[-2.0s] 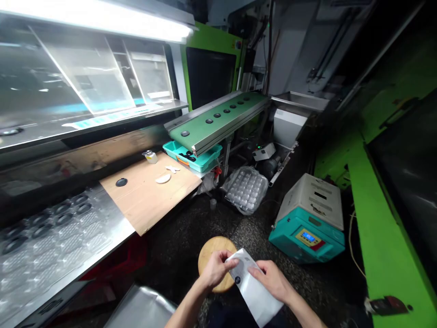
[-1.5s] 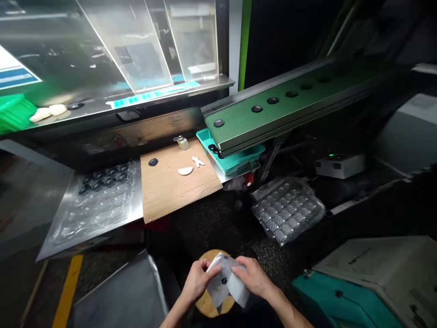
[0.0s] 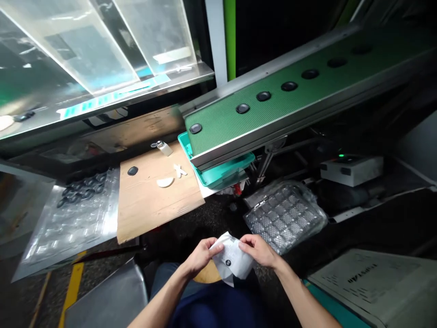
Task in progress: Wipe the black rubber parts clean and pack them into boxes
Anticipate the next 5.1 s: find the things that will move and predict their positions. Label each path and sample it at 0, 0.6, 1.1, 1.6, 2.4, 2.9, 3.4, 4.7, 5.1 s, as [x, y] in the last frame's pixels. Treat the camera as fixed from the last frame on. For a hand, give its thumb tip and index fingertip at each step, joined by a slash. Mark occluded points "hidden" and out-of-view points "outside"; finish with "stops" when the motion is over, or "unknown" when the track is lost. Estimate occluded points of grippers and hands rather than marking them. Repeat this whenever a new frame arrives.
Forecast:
white printed paper label: [232, 258] [181, 239] [179, 242] [179, 251] [182, 250] [182, 253] [182, 248] [215, 222] [202, 231]
left hand: [224, 246]/[223, 251] [177, 229]/[184, 231] [173, 241]/[176, 244] [175, 248]/[178, 241] [177, 248]/[186, 246] [175, 248]/[181, 245] [175, 246]/[181, 240] [189, 214]/[194, 211] [198, 230]/[202, 222]
right hand: [240, 245]/[240, 250] [186, 230]/[190, 233] [183, 239]/[186, 240] [183, 243]/[185, 241] [184, 245]/[189, 247] [186, 249]/[186, 245] [184, 244]/[186, 242] [220, 218]/[220, 219] [207, 230]/[206, 225]

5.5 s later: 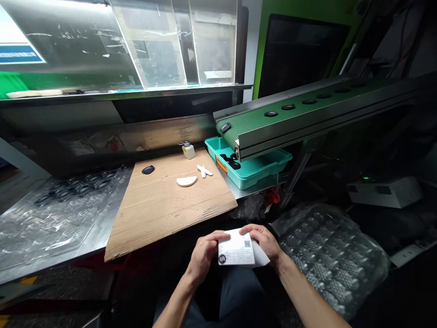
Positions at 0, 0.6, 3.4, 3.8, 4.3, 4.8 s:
white printed paper label: [238, 249] [233, 244] [257, 222] [271, 225] [279, 232] [265, 236]
left hand: [219, 240]/[228, 239] [228, 244]/[231, 239] [218, 252]/[220, 250] [262, 218]/[262, 210] unknown
right hand: [248, 234]/[241, 235] [239, 241]/[237, 229] [260, 218]/[259, 218] [273, 222]/[276, 222] [285, 224]/[290, 229] [273, 233]/[274, 242]

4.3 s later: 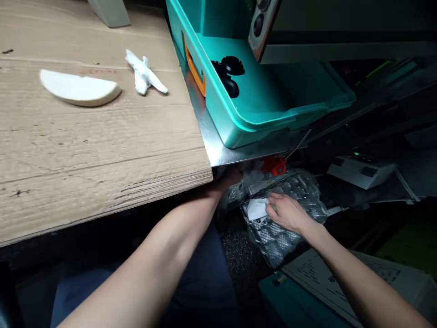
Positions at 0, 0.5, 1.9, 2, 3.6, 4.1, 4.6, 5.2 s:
white printed paper label: [257, 209] [238, 211] [126, 229] [125, 230] [124, 226] [117, 215] [118, 239] [135, 226]
right hand: [268, 203]/[272, 208] [250, 211]/[246, 218] [137, 222]/[135, 219] [141, 224]/[138, 222] [148, 239]/[141, 236] [195, 209]/[192, 197] [145, 230]/[142, 222] [150, 220]/[155, 220]

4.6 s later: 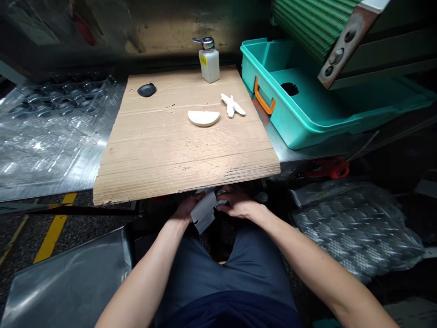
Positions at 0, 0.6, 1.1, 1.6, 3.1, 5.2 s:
white printed paper label: [204, 210] [212, 205] [211, 199] [214, 203] [224, 198] [245, 187]
right hand: [220, 208]/[217, 203] [221, 203]/[223, 204] [235, 206]/[233, 206] [226, 203]/[225, 210] [230, 193]/[231, 196] [251, 183]/[251, 187]

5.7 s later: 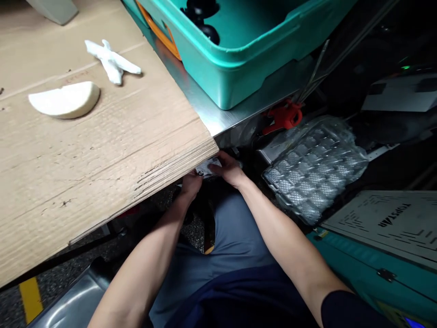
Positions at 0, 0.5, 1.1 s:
white printed paper label: [208, 168] [210, 172] [213, 177]
right hand: [213, 167]/[212, 156] [213, 167]/[214, 160] [217, 170]/[222, 162]

